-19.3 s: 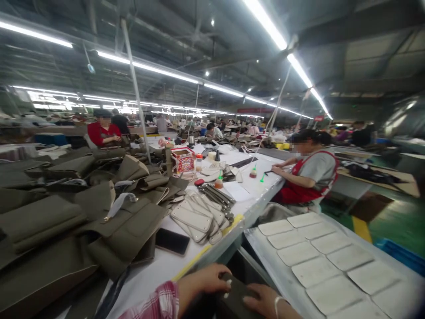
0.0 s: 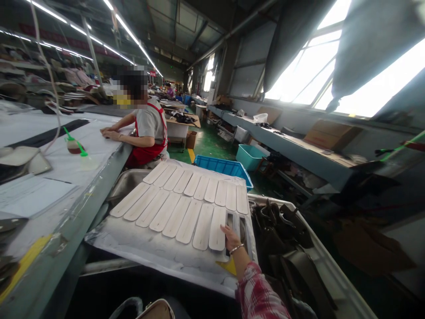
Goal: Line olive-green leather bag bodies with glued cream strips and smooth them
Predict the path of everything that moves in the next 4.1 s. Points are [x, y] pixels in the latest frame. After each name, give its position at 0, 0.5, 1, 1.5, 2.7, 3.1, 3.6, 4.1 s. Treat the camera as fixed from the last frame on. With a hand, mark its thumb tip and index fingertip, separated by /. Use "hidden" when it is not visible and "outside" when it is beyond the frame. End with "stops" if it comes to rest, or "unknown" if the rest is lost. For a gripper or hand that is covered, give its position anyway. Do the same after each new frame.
cream strip with olive divider panel: [217, 228] [202, 244] [152, 303] outside outside outside outside outside

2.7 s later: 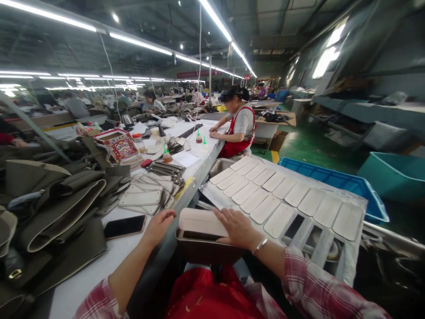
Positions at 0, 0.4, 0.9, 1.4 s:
olive-green leather bag body: [209, 248] [206, 247] [201, 240] [217, 239]
cream strip with olive divider panel: [207, 224] [206, 234] [199, 227] [218, 234]
left hand: [173, 215]/[176, 211] [187, 227]/[185, 219] [211, 248]/[211, 234] [215, 254]/[219, 234]
right hand: [219, 242]/[215, 209] [220, 249]/[212, 223] [217, 246]/[209, 224] [244, 231]/[240, 234]

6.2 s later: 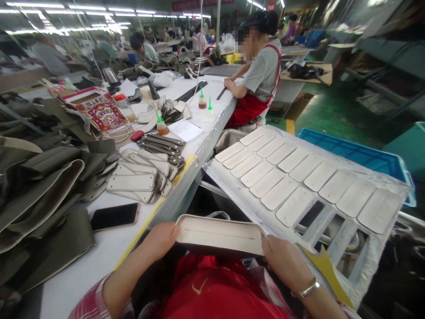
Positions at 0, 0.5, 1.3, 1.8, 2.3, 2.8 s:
right hand: [269, 250]/[262, 248] [264, 243]/[262, 255] [265, 243]/[263, 250] [267, 245]/[262, 248] [263, 242]/[264, 253] [259, 238]/[265, 252]

